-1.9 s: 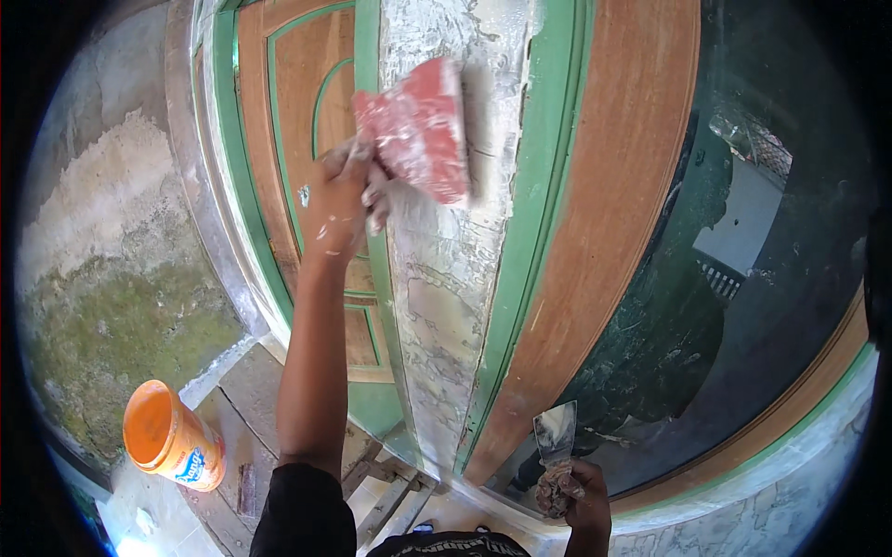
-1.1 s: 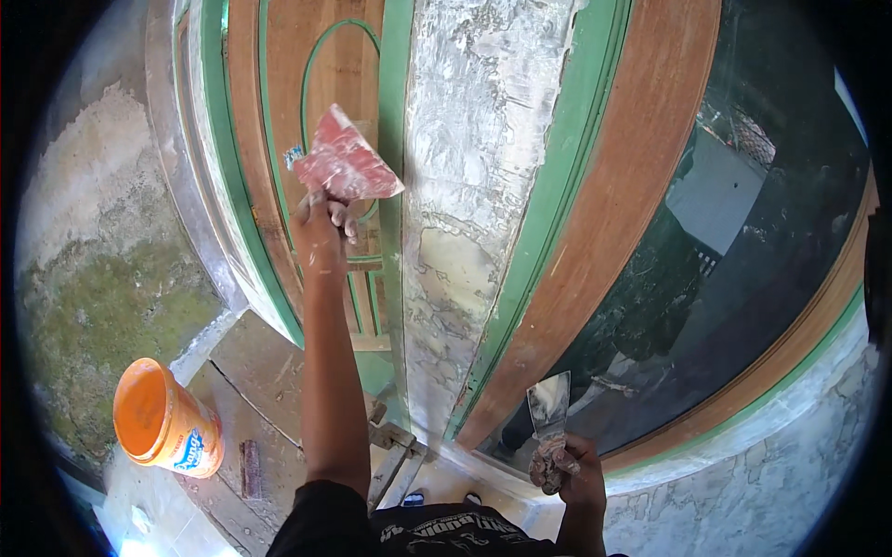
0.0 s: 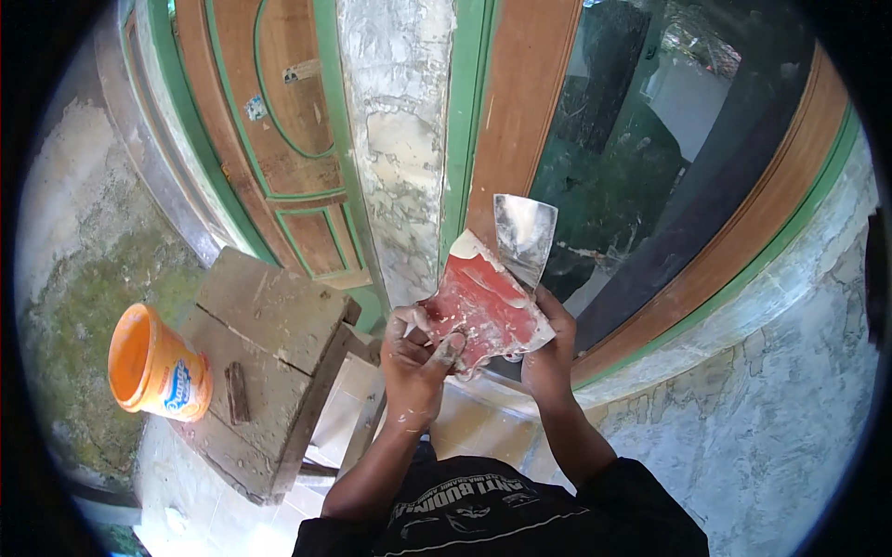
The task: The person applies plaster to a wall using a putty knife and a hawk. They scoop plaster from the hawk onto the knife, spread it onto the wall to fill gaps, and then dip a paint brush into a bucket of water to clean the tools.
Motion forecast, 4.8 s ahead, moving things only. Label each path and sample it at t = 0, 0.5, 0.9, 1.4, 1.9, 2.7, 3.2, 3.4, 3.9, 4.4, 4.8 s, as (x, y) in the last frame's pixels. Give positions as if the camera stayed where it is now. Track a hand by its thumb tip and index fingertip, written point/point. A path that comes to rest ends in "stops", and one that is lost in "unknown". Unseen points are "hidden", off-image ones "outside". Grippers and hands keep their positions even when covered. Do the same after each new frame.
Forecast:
red plastic scraper: (484, 306) (442, 331) (441, 341) (468, 357) (432, 353) (444, 375) (483, 382) (490, 384) (494, 375) (432, 359) (405, 216)
metal putty knife: (524, 251) (505, 374) (505, 370) (535, 311) (505, 336) (504, 317) (487, 311) (485, 309) (512, 324) (535, 336) (571, 329)
left hand: (456, 337)/(427, 329) (416, 364)/(382, 342) (424, 372)/(387, 339) (453, 373)/(442, 340) (411, 368)/(401, 332) (422, 381)/(405, 342) (452, 405)/(440, 388) (459, 408)/(446, 390) (464, 401)/(449, 383) (381, 382)/(400, 335) (356, 266)/(375, 239)
right hand: (513, 315)/(515, 281) (511, 374)/(505, 358) (534, 400)/(521, 403) (554, 356)/(542, 353) (527, 356)/(527, 337) (509, 359)/(502, 343) (484, 376)/(482, 345) (481, 376)/(478, 344) (484, 379)/(491, 347) (517, 371)/(523, 351) (547, 362)/(553, 350)

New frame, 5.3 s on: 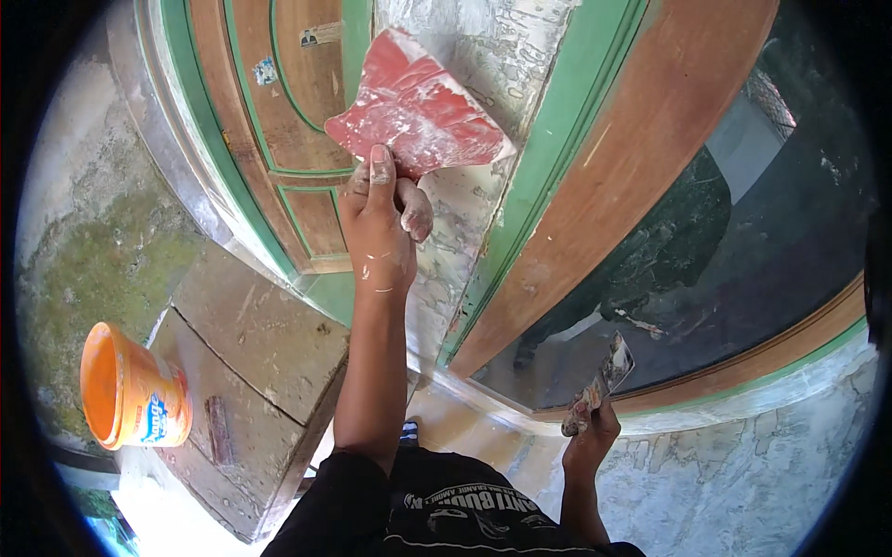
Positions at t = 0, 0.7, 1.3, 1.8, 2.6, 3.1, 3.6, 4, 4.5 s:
red plastic scraper: (418, 111) (440, 96) (412, 112) (425, 122) (372, 165) (445, 303) (427, 390) (429, 397) (428, 350)
metal putty knife: (612, 373) (614, 360) (615, 371) (621, 382) (609, 381) (548, 387) (492, 353) (486, 362) (521, 363)
left hand: (376, 149)/(403, 175) (395, 124)/(418, 154) (375, 144)/(399, 171) (381, 148)/(402, 177) (344, 210)/(389, 214) (417, 331)/(389, 297) (409, 395)/(401, 373) (402, 396)/(398, 359) (393, 369)/(388, 353)
right hand: (580, 403)/(586, 390) (576, 394)/(583, 379) (579, 401)/(586, 392) (584, 413)/(589, 401) (578, 416)/(578, 406) (547, 433)/(536, 423) (506, 408)/(494, 404) (505, 384)/(506, 364) (545, 395)/(534, 396)

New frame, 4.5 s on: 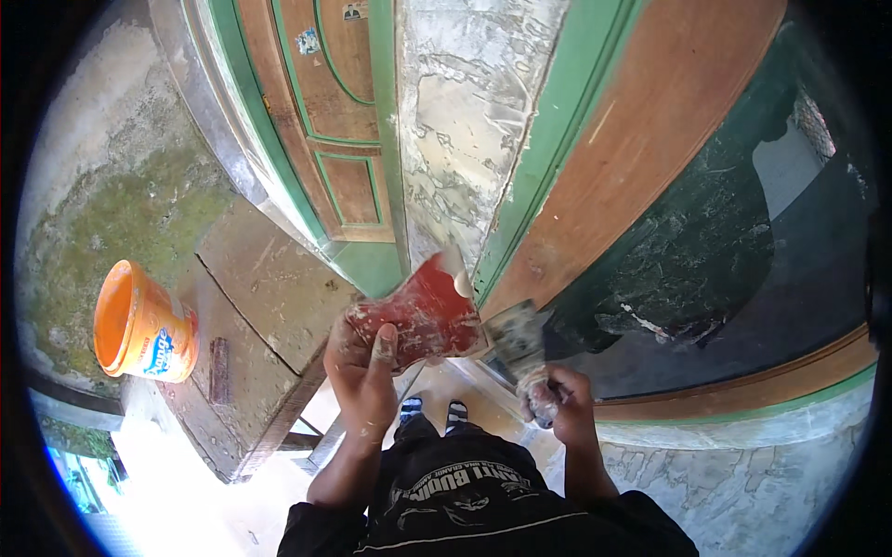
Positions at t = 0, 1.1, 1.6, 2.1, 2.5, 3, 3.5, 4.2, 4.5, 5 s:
red plastic scraper: (425, 315) (404, 362) (395, 166) (420, 105) (459, 73) (401, 108) (391, 165) (349, 204) (303, 179) (445, 149)
metal putty knife: (520, 345) (468, 324) (555, 309) (590, 308) (594, 313) (600, 335) (591, 334) (592, 341) (589, 343) (601, 348)
left hand: (388, 328)/(386, 312) (349, 350)/(371, 333) (318, 182)/(358, 158) (371, 101)/(385, 152) (412, 74)/(421, 125) (323, 109)/(354, 156) (330, 173)/(337, 179) (297, 234)/(294, 222) (268, 230)/(275, 227) (400, 152)/(389, 132)
right hand: (539, 382)/(529, 382) (503, 335)/(506, 312) (539, 344)/(541, 329) (531, 347)/(546, 346) (541, 347)/(553, 344) (549, 361)/(568, 355) (542, 362)/(559, 358) (545, 372)/(556, 366) (543, 371)/(559, 365) (551, 377)/(569, 369)

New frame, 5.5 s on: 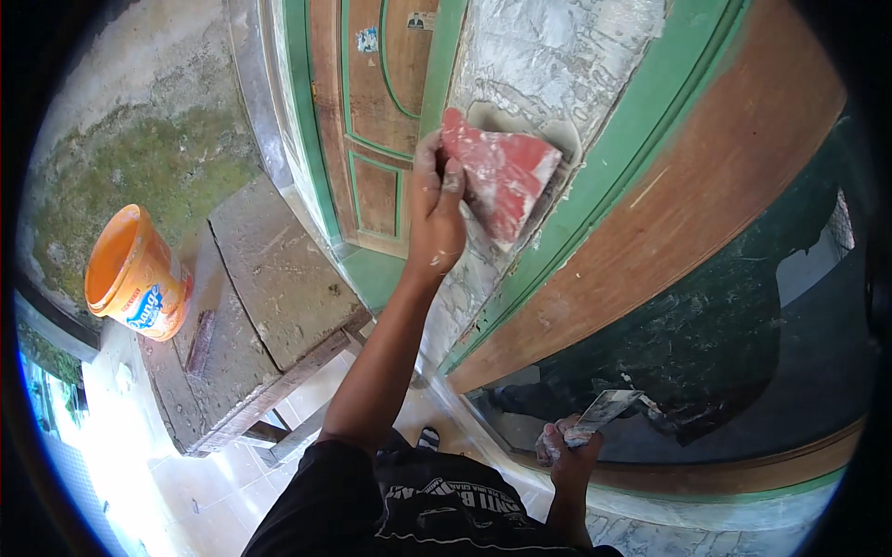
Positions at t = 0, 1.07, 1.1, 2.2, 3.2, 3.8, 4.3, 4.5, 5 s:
red plastic scraper: (500, 175) (465, 157) (454, 156) (457, 181) (515, 159) (447, 146) (453, 173) (492, 161) (487, 149)
metal putty knife: (602, 414) (609, 414) (610, 415) (620, 426) (623, 428) stops
left hand: (452, 161)/(449, 134) (450, 152)/(412, 121) (441, 152)/(406, 122) (437, 183)/(405, 154) (471, 154)/(426, 118) (424, 154)/(387, 137) (427, 176)/(395, 155) (458, 165)/(422, 139) (456, 157)/(416, 134)
right hand: (546, 428)/(558, 432) (551, 425)/(565, 430) (552, 426)/(566, 430) (565, 434)/(577, 436) (565, 438)/(579, 441) (565, 439)/(582, 441) (565, 440)/(580, 441) (562, 439)/(578, 444) (568, 445)/(583, 452)

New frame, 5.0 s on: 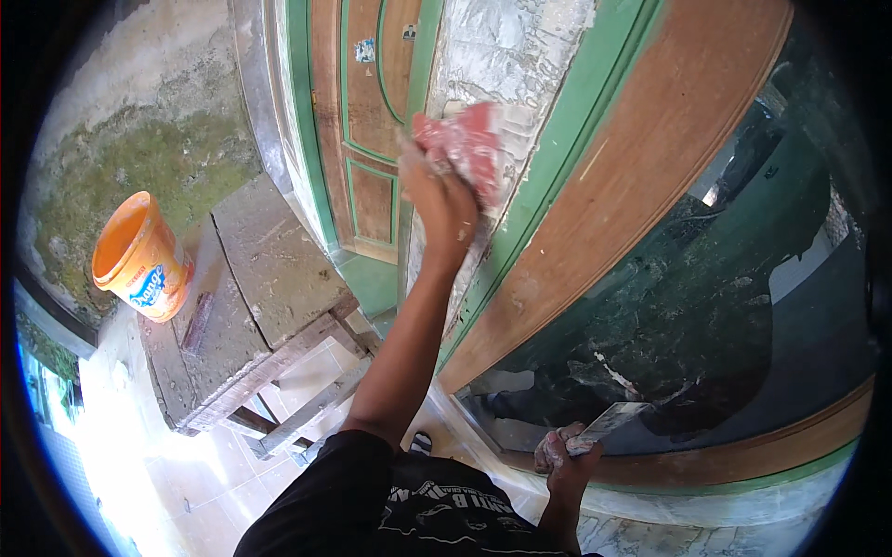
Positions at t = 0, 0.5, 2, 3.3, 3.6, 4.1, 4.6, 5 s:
red plastic scraper: (464, 146) (401, 170) (131, 474) (183, 491) (103, 458) (104, 439) (122, 422) (153, 432)
metal putty knife: (605, 423) (580, 421) (223, 553) (152, 494) (190, 490) (181, 452) (169, 411) (172, 370)
left hand: (435, 153)/(401, 135) (376, 181)/(380, 149) (137, 462)/(146, 462) (167, 473)/(175, 464) (99, 481)/(104, 474) (96, 466)/(94, 453) (110, 444)/(107, 429) (122, 426)/(126, 413)
right hand: (549, 434)/(564, 441) (529, 439)/(542, 439) outside/(250, 556) (178, 553)/(176, 517) (202, 534)/(211, 501) (194, 495)/(207, 458) (179, 457)/(198, 425) (175, 421)/(189, 380)

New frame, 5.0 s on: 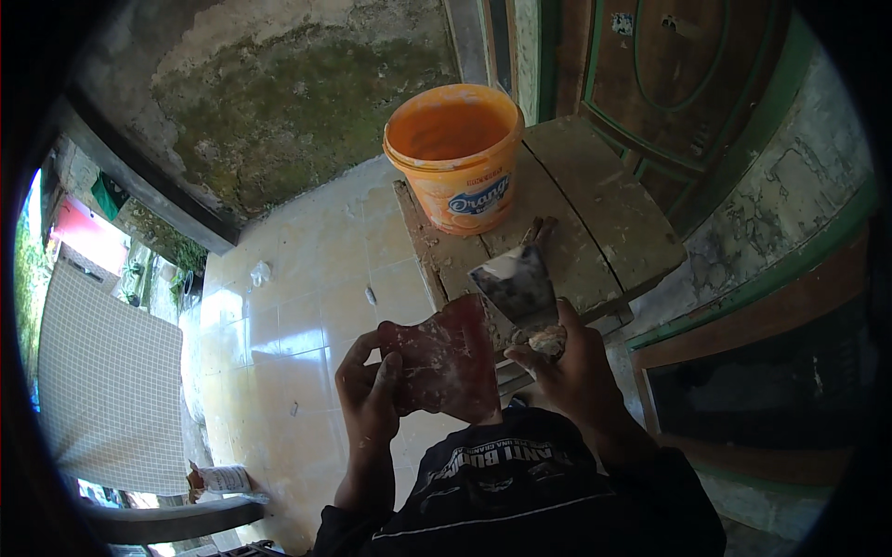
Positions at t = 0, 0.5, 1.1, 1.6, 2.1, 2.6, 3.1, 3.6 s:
red plastic scraper: (443, 362) (441, 361) (407, 272) (403, 281) (410, 297) (487, 282) (490, 285) (434, 373)
metal putty knife: (520, 292) (492, 336) (528, 328) (447, 341) (501, 347) (538, 412) (545, 433) (493, 402)
left hand: (388, 351)/(389, 334) (405, 325)/(412, 305) (374, 258)/(385, 240) (366, 281)/(369, 255) (377, 277)/(385, 242) (437, 291)/(473, 277) (443, 291)/(456, 288) (417, 347)/(446, 325)
right hand: (513, 353)/(536, 307) (538, 354)/(522, 313) (494, 359)/(517, 332) (434, 385)/(444, 388) (478, 399)/(488, 393) (502, 453)/(518, 444) (510, 476)/(523, 467) (499, 446)/(515, 445)

